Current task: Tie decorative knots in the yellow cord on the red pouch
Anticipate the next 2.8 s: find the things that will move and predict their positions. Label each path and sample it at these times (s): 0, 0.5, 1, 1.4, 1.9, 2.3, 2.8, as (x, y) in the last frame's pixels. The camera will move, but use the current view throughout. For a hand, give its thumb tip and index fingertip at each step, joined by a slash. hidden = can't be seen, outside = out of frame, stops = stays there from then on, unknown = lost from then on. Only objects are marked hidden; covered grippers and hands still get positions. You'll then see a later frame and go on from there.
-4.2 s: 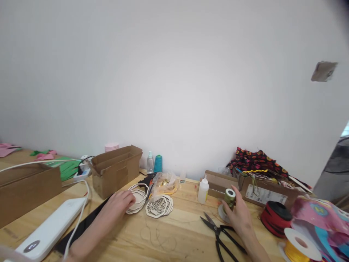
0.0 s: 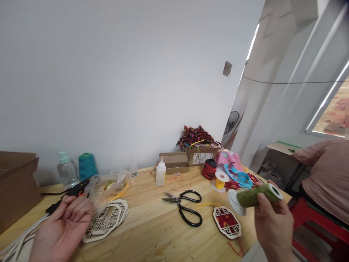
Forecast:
green thread spool with white base: (254, 197) (263, 177) (266, 182) (237, 201) (191, 200) (201, 195) (173, 189)
black scissors: (182, 203) (182, 203) (182, 203) (182, 203) (185, 199) (197, 197) (200, 188)
left hand: (73, 203)/(65, 210) (69, 201)/(60, 207) (50, 206)/(40, 214) (61, 205)/(50, 213) (72, 199)/(64, 206) (80, 198)/(73, 204) (85, 198)/(77, 204)
right hand: (261, 192)/(267, 184) (267, 168)/(277, 167) (256, 162)/(250, 159) (226, 180)/(219, 173) (195, 207)/(189, 196) (189, 183)/(186, 173) (169, 175)/(172, 164)

